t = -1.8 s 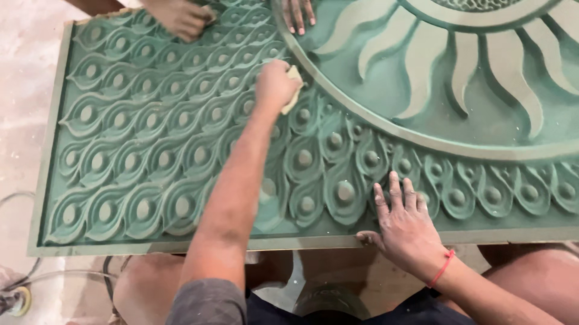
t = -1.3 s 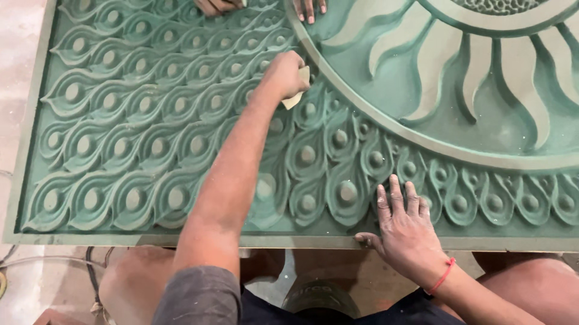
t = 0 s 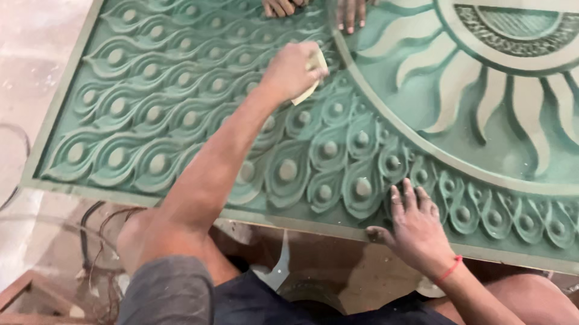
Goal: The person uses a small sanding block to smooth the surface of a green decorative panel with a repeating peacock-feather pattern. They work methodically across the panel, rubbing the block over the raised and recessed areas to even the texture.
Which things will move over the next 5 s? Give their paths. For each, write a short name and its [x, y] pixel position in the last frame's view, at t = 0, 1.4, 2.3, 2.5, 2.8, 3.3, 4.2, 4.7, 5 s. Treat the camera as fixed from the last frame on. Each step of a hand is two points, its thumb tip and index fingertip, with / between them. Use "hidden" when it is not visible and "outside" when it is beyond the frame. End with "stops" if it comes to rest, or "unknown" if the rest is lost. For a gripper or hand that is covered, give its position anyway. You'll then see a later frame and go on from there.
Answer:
small cream folded sandpaper block: [312, 77] [380, 192] [377, 188] [375, 200] [371, 203] [354, 213] [352, 93] [387, 45] [357, 65]
left hand: [322, 72]/[313, 61] [253, 116]/[258, 129] [217, 99]/[224, 113] [212, 97]/[219, 112] [190, 82]/[201, 99] [148, 80]/[160, 90] [162, 59]/[182, 79] [168, 58]/[187, 80] [174, 57]/[194, 78]
right hand: [371, 230]/[395, 183] [391, 208]/[376, 190] [385, 206]/[378, 185] [381, 206]/[375, 188] [378, 212]/[374, 202] [358, 222]/[348, 213] [358, 98]/[339, 93] [394, 46]/[381, 48] [370, 71]/[355, 67]

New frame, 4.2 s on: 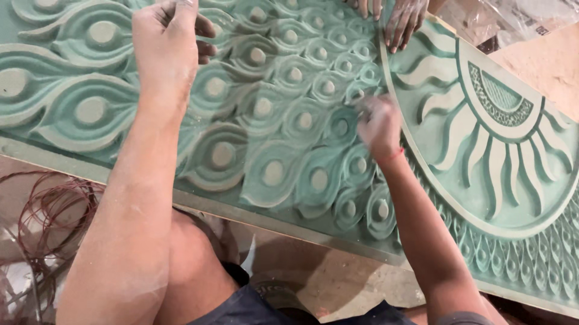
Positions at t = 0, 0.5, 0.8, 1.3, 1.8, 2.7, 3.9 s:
small cream folded sandpaper block: [363, 107] [401, 72] [369, 80] [378, 75] [363, 73] [383, 67] [370, 69]
left hand: outside/[204, 29] outside/[211, 33] outside/[223, 34] [233, 8]/[235, 51] [235, 20]/[229, 60] [226, 27]/[229, 56] [218, 41]/[219, 68]
right hand: [366, 113]/[351, 102] [406, 76]/[395, 72] [378, 90]/[366, 81] [389, 77]/[378, 73] [369, 80]/[362, 68] [372, 69]/[383, 58] [372, 73]/[368, 68]

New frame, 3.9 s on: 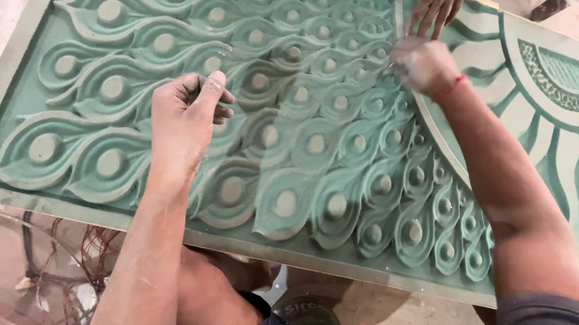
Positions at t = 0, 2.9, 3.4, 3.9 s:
small cream folded sandpaper block: [394, 63] hidden [413, 49] [403, 57]
left hand: [218, 75]/[224, 100] [261, 55]/[254, 75] [237, 66]/[243, 93] [237, 65]/[241, 91]
right hand: [397, 67]/[393, 62] [381, 53]/[386, 45] [406, 54]/[409, 40] [393, 61]/[400, 47]

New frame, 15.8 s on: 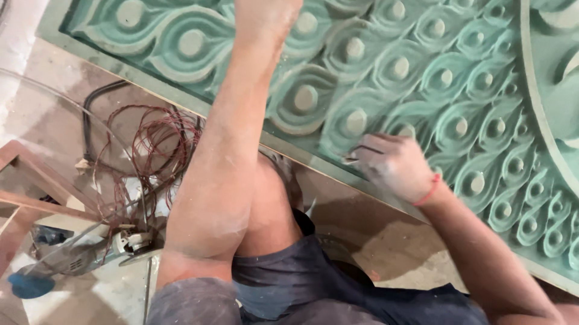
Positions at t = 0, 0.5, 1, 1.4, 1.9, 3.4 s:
small cream folded sandpaper block: [353, 159] [351, 161] [348, 159] [353, 139] [346, 138] [368, 150]
right hand: [358, 162]/[356, 158] [354, 165]/[351, 161] [355, 162]/[350, 160] [350, 140]/[353, 132] [351, 141]/[356, 134] [379, 147]/[373, 146]

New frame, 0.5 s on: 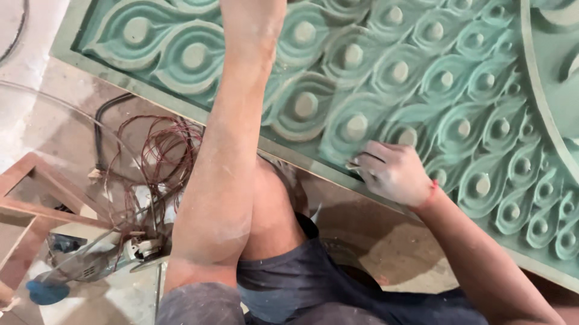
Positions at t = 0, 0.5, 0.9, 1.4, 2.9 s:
small cream folded sandpaper block: [355, 165] [352, 163] [357, 143] [350, 142] [372, 154]
right hand: [358, 169]/[354, 166] [359, 166]/[354, 164] [354, 143]/[357, 136] [355, 145]/[360, 138] [383, 151]/[376, 150]

